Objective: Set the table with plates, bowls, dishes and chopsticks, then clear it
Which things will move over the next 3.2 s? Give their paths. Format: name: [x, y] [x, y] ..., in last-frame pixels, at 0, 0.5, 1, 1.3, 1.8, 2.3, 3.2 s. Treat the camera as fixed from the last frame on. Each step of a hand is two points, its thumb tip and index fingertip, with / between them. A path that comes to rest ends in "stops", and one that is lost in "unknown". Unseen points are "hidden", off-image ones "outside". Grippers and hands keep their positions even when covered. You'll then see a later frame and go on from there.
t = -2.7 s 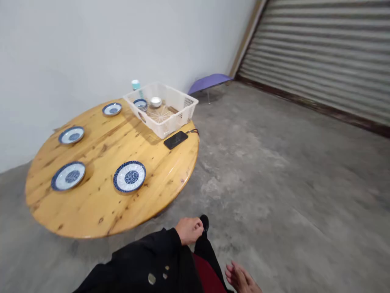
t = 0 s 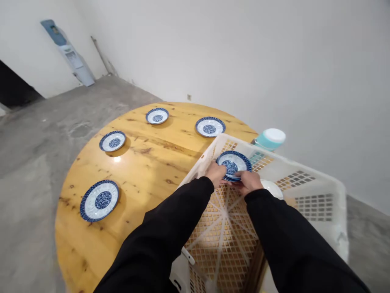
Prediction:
blue-and-white patterned bowl: [233, 165] [183, 253] outside outside outside [90, 275] [109, 157]
right hand: [232, 172]/[239, 169] [198, 240]/[206, 219] outside outside outside/[66, 279] [92, 277]/[107, 263] [118, 167]/[123, 164]

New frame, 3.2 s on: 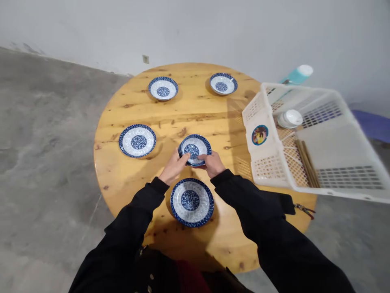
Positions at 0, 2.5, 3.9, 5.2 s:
blue-and-white patterned bowl: [196, 150] [197, 197] stops
left hand: [191, 153]/[191, 150] [186, 196]/[190, 189] [162, 197]/[166, 192] outside

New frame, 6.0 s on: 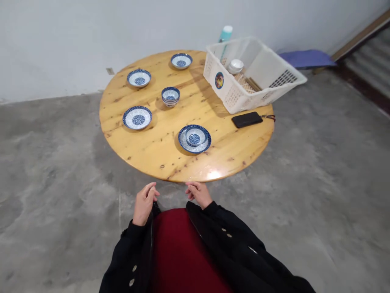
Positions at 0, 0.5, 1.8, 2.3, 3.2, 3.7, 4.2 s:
blue-and-white patterned bowl: [171, 95] [171, 95] [173, 93] [145, 113] [142, 121] stops
left hand: [155, 187]/[157, 184] [127, 170]/[133, 169] [161, 88]/[164, 86] [130, 101]/[138, 102] [129, 108]/[135, 112] [128, 108]/[134, 111] [113, 100]/[120, 102]
right hand: [188, 186]/[186, 185] [154, 175]/[153, 174] [177, 95]/[180, 94] [146, 114]/[148, 114] [137, 121]/[143, 122] [135, 120]/[140, 123] [117, 138]/[123, 143]

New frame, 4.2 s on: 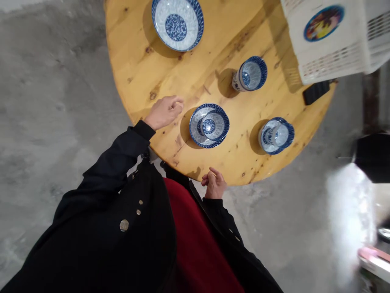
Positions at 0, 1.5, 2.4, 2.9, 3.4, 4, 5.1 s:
blue-and-white patterned bowl: [252, 74] [252, 74] [252, 74] [252, 74] [246, 72] [244, 77] [251, 64]
left hand: [180, 107]/[183, 105] [162, 169]/[164, 162] [67, 85]/[84, 87] outside/[103, 15] outside outside outside/[259, 2]
right hand: [210, 171]/[211, 169] [198, 174]/[196, 170] [118, 117]/[120, 117] [149, 50]/[147, 52] [246, 69]/[238, 80] [245, 75]/[245, 82] [244, 65]/[253, 64]

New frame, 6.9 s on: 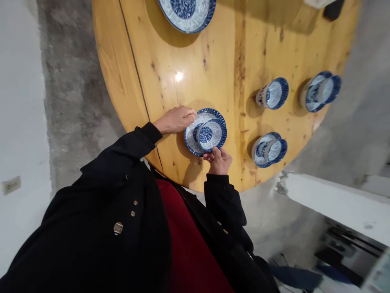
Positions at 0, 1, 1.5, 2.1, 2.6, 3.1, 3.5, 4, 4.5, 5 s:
blue-and-white patterned bowl: [274, 94] [274, 94] [274, 94] [274, 94] [257, 68] [226, 21] outside outside outside outside
left hand: [193, 118]/[195, 125] [191, 120]/[194, 124] [200, 125]/[199, 126] [206, 103]/[202, 108] [205, 102]/[204, 107] unknown
right hand: [213, 146]/[214, 152] [224, 146]/[218, 148] [229, 145]/[226, 144] [269, 100]/[266, 102] unknown

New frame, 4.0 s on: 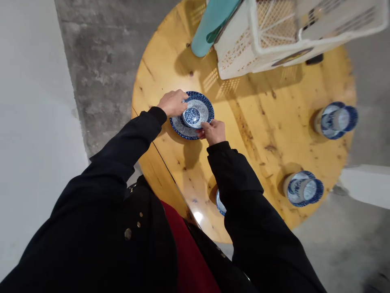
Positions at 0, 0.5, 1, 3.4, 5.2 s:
blue-and-white patterned bowl: [196, 113] [194, 116] [193, 116] [209, 104] [209, 104]
left hand: [184, 107]/[186, 110] [186, 105]/[186, 108] [185, 106]/[189, 108] outside/[275, 288] outside

